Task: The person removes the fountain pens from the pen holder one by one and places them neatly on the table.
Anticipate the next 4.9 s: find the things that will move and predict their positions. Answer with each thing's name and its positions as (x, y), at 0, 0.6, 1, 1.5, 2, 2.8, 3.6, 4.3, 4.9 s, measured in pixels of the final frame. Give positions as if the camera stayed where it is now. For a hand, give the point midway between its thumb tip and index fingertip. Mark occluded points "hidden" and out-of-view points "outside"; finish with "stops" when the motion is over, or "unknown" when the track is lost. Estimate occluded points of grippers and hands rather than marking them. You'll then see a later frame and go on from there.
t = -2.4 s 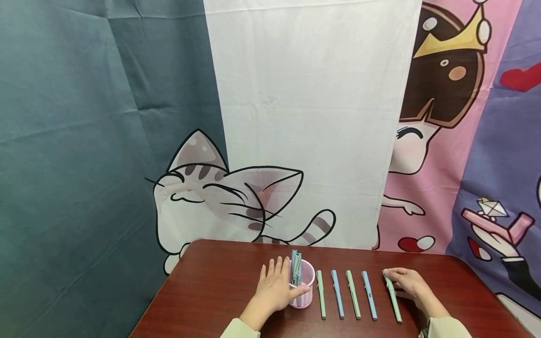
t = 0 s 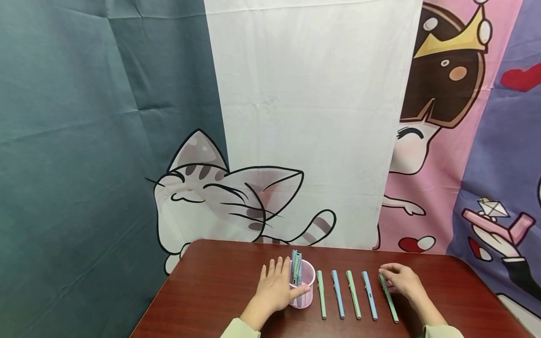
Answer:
right hand: (381, 272) (364, 266) (351, 263) (338, 260) (326, 256) (309, 255) (302, 257) (297, 260) (296, 262)

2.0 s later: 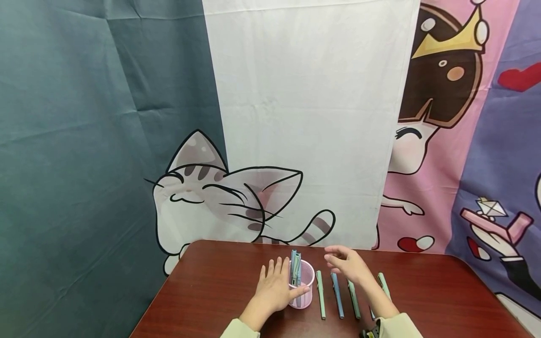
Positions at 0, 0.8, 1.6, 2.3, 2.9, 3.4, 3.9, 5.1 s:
right hand: (325, 256) (308, 255) (301, 257) (296, 260) (295, 262) (292, 269) (292, 265) (299, 259)

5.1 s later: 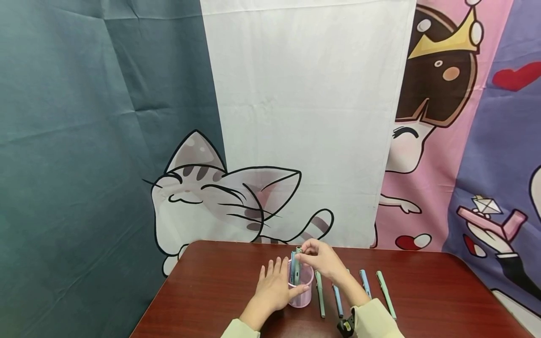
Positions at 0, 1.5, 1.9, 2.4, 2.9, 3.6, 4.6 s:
green fountain pen: (298, 271) (305, 264) (308, 258) (315, 257) (324, 261) (340, 265) (365, 275)
right hand: (298, 258) (304, 248) (307, 239) (313, 236) (322, 241) (338, 243) (362, 250)

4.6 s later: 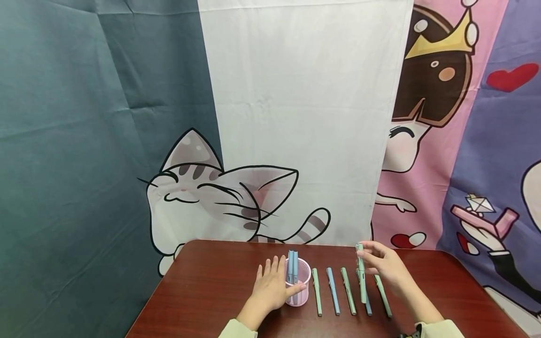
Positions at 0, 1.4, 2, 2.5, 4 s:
green fountain pen: (362, 273) (391, 285) (396, 290) (398, 293) hidden
right hand: (359, 249) (385, 262) (388, 269) (391, 272) unknown

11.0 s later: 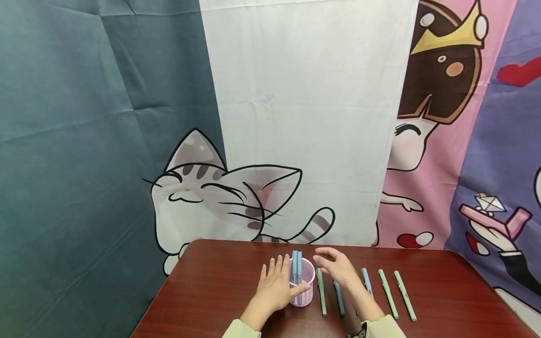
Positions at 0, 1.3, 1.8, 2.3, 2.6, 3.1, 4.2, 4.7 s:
blue fountain pen: (299, 273) (299, 273) (299, 273) (299, 273) (299, 273) (300, 272) (304, 265) (305, 261)
right hand: (315, 257) (302, 256) (300, 256) (298, 257) (298, 257) (301, 257) (306, 245) (310, 238)

